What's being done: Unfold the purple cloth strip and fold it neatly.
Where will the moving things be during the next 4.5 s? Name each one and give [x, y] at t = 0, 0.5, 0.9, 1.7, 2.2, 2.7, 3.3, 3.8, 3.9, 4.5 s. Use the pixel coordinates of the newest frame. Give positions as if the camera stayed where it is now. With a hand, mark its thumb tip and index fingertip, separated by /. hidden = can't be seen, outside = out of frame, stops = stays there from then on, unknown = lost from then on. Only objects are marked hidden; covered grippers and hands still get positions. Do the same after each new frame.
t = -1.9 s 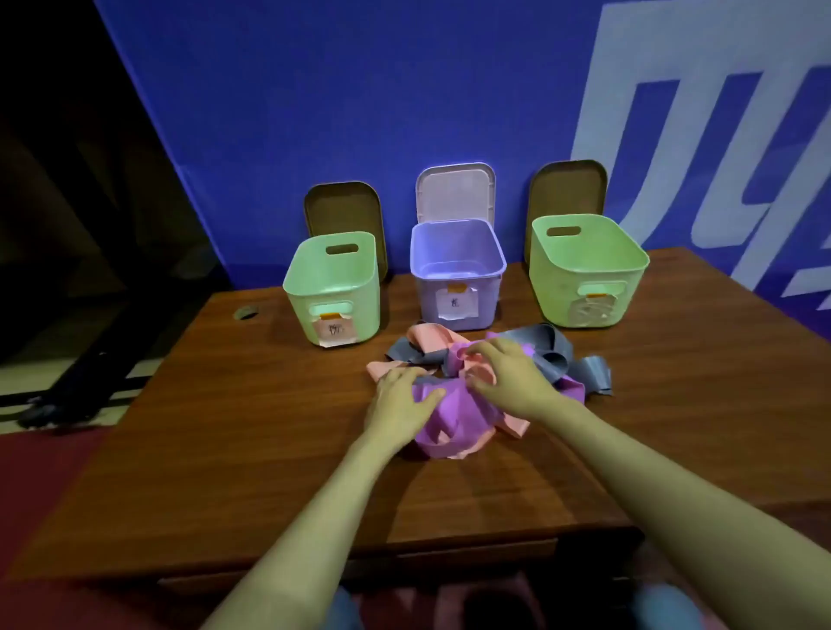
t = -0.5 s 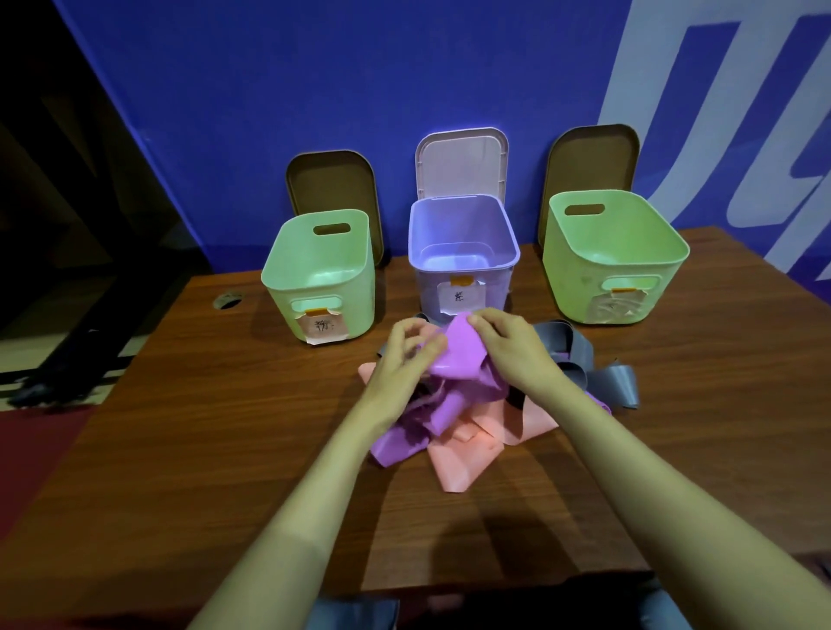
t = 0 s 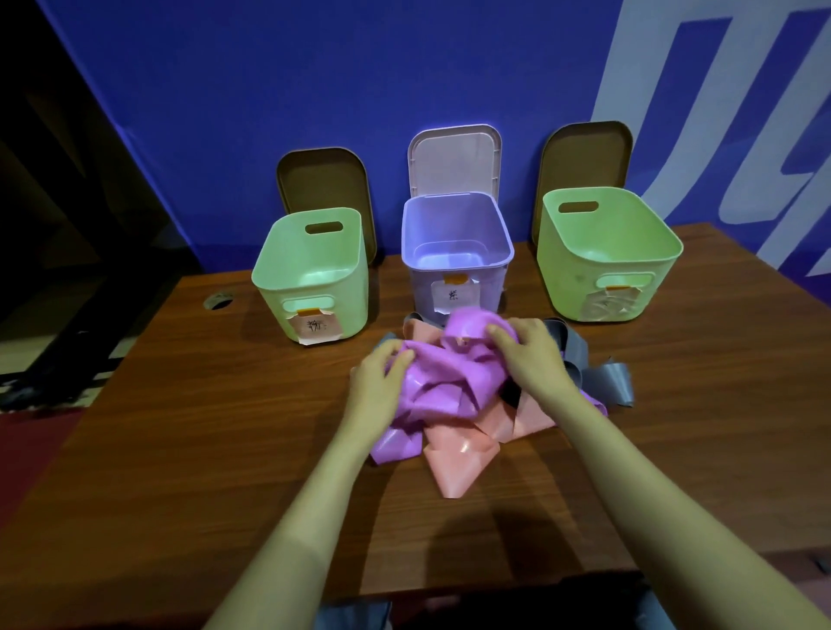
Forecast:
purple cloth strip: [435, 390] [421, 399] [417, 387] [438, 366] [431, 383] [421, 384] [435, 356] [459, 340] [462, 350] [434, 369]
left hand: [409, 353]/[413, 352] [421, 376]/[413, 355] [402, 366]/[401, 357] [385, 317]/[391, 332] [396, 317]/[405, 345] [405, 363]/[394, 362] [361, 333]/[365, 332] [453, 350]/[436, 314] [455, 377]/[434, 340] [426, 338]/[421, 335]
right hand: [491, 327]/[503, 353] [449, 389]/[451, 368] [470, 359]/[463, 353] [511, 319]/[508, 319] [447, 368]/[440, 354] [449, 392]/[448, 366] [479, 307]/[483, 300] [497, 304]/[484, 284] [508, 299]/[487, 285] [452, 348]/[442, 338]

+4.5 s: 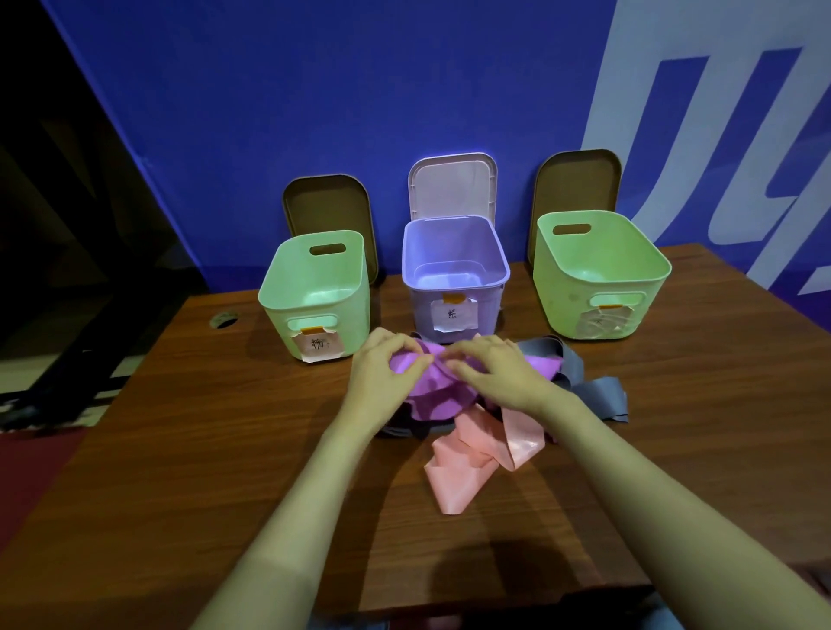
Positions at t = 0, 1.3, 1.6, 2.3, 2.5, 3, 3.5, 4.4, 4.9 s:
purple cloth strip: [434, 386] [405, 372] [384, 373] [370, 418] [367, 455] [359, 484] [354, 480] [363, 476] [333, 495]
left hand: [426, 356]/[420, 352] [396, 314]/[398, 318] [371, 328]/[371, 336] [377, 420]/[370, 389] [359, 428]/[346, 410] [344, 402]/[341, 408] [340, 444]/[337, 441] [363, 446]/[349, 460] [316, 466]/[296, 457]
right hand: [451, 365]/[441, 355] [429, 364]/[427, 369] [449, 371]/[448, 373] [482, 348]/[456, 317] [505, 362]/[455, 328] [483, 402]/[482, 400] [419, 450]/[423, 410] [484, 341]/[476, 324] [473, 383]/[474, 360]

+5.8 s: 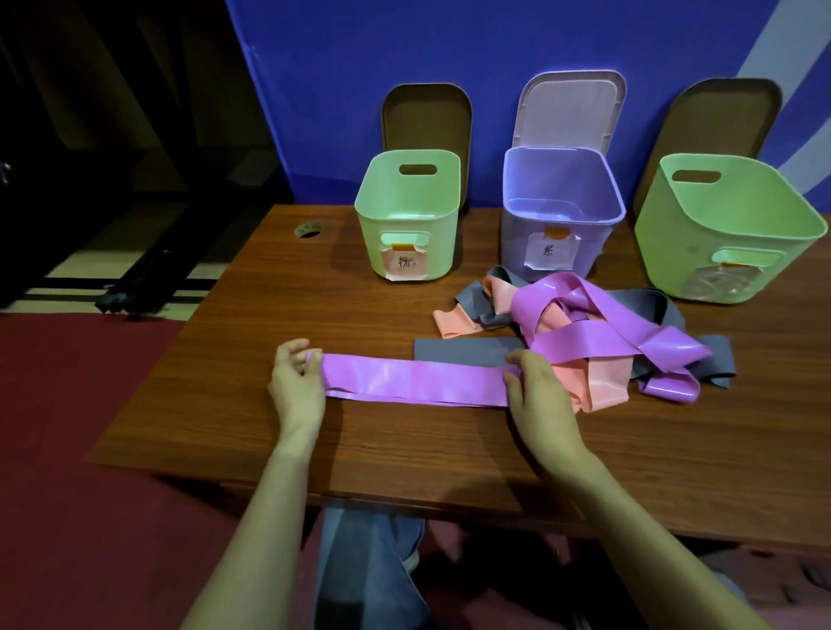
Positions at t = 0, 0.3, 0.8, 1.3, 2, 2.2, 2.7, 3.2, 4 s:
purple cloth strip: [413, 382] [413, 374] [434, 386] [422, 386] stops
purple cloth strip: [600, 318] [600, 318] [600, 318] [595, 311] [613, 322] [603, 317] [574, 301] [546, 305] [516, 311]
left hand: [314, 355]/[308, 343] [318, 354]/[319, 331] [421, 377]/[426, 372] [521, 322]/[525, 305] [548, 256]/[550, 273] [512, 245]/[518, 256] [529, 217]/[537, 216] [548, 252]/[551, 259] [455, 266]/[458, 274]
right hand: [513, 375]/[509, 357] [521, 367]/[511, 355] [497, 389]/[498, 387] [611, 336]/[624, 316] [717, 264]/[701, 268] [677, 295]/[674, 303] [600, 315]/[594, 310] [519, 346]/[524, 332] [568, 314]/[569, 308]

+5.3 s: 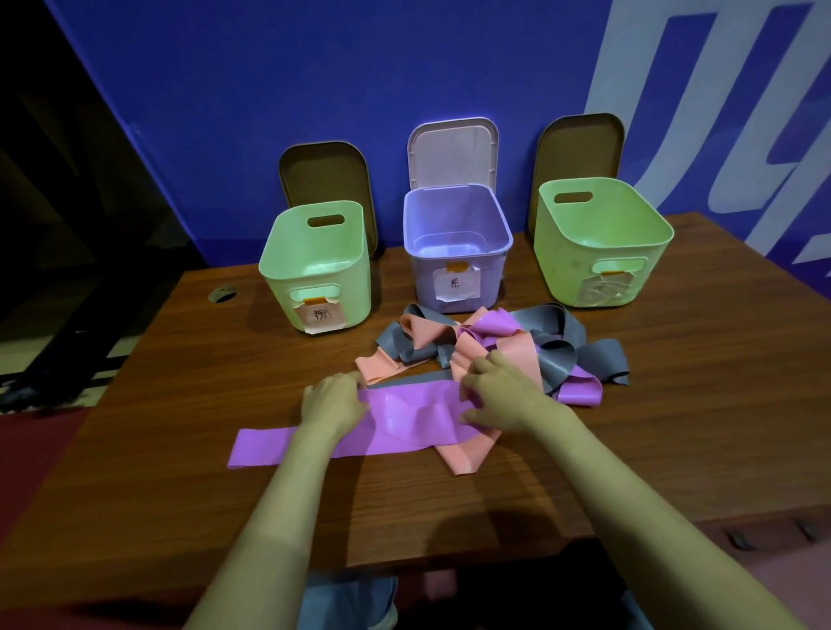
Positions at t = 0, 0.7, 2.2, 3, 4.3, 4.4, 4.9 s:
purple cloth strip: [409, 409] [363, 393] [311, 449] [337, 423] stops
purple cloth strip: [492, 325] [492, 325] [492, 325] [490, 330] [504, 309] [504, 312] [490, 319]
left hand: [365, 399]/[362, 382] [319, 374]/[295, 395] [254, 444]/[266, 413] [467, 348]/[469, 325] [515, 341]/[499, 326] [504, 335]/[493, 334] [473, 304]/[470, 307]
right hand: [460, 413]/[463, 390] [437, 360]/[472, 352] [422, 411]/[410, 406] [502, 328]/[504, 321] [510, 260]/[516, 288] [514, 257]/[520, 287] [530, 286]/[531, 314]

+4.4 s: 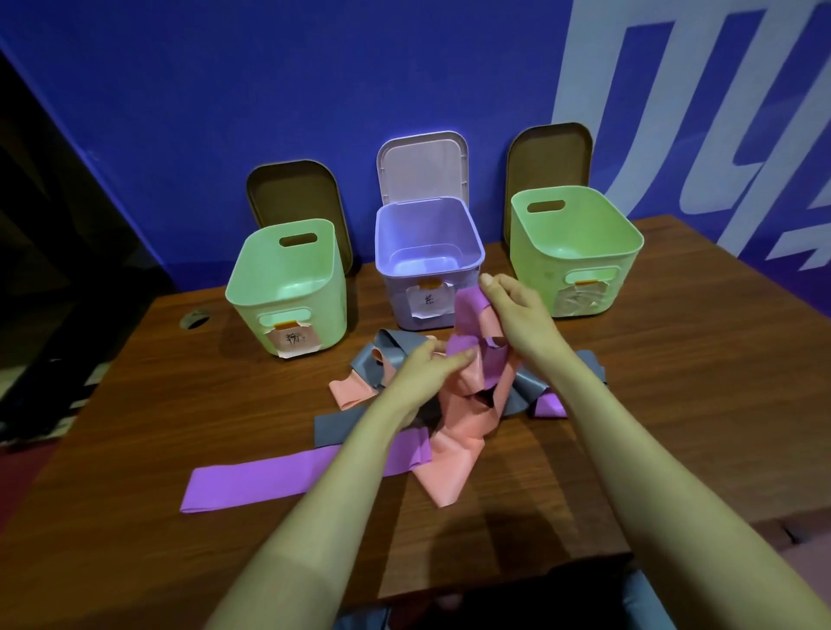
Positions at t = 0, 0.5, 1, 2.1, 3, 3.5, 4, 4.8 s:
purple cloth strip: [475, 331] [462, 339] [480, 347] [502, 329] [498, 349] [473, 343] [485, 365] [516, 292]
pink cloth strip: [474, 387] [488, 390] [503, 405] [449, 349] [465, 368] [426, 286] [416, 318] [408, 399]
left hand: [477, 354]/[466, 353] [443, 325]/[440, 328] [460, 375]/[455, 381] [411, 320]/[415, 331] [464, 388]/[469, 347] [387, 286]/[391, 291] [404, 297]/[412, 309] [466, 250]/[458, 218]
right hand: [481, 276]/[489, 306] [502, 302]/[504, 330] [491, 278]/[505, 307] [501, 285]/[496, 282] [475, 255]/[473, 265] [511, 304]/[511, 308] [511, 297]/[513, 301] [514, 217]/[510, 203]

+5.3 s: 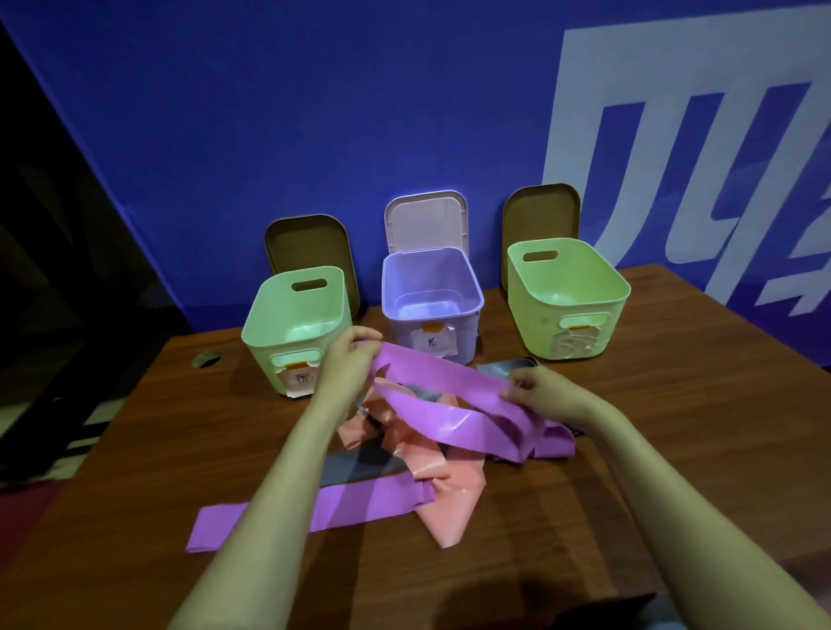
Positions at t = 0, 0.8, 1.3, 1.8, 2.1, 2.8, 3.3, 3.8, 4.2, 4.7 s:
purple cloth strip: [454, 403] [452, 395] [456, 339] [388, 394] [314, 466] [285, 526] [299, 513] stops
purple cloth strip: [554, 443] [554, 443] [554, 443] [554, 443] [554, 443] [554, 443] [489, 413] [484, 399] [451, 352] [478, 374]
gray cloth strip: [504, 373] [504, 373] [504, 373] [504, 373] [504, 373] [504, 373] [504, 373] [516, 404] [494, 376] [518, 416]
left hand: [373, 346]/[386, 339] [390, 340]/[396, 329] [410, 274]/[409, 263] [287, 389]/[281, 384] [225, 457]/[219, 454] [217, 529]/[215, 496] [466, 445]/[473, 433] [471, 372]/[470, 387] [413, 315]/[422, 329] [472, 312]/[464, 334]
right hand: [499, 393]/[518, 402] [483, 388]/[490, 384] [452, 376]/[459, 362] [471, 379]/[473, 382] [411, 422]/[418, 418] [411, 476]/[406, 456] [504, 420]/[504, 410] [532, 379]/[527, 375] [537, 355]/[523, 341] [493, 376]/[488, 342]

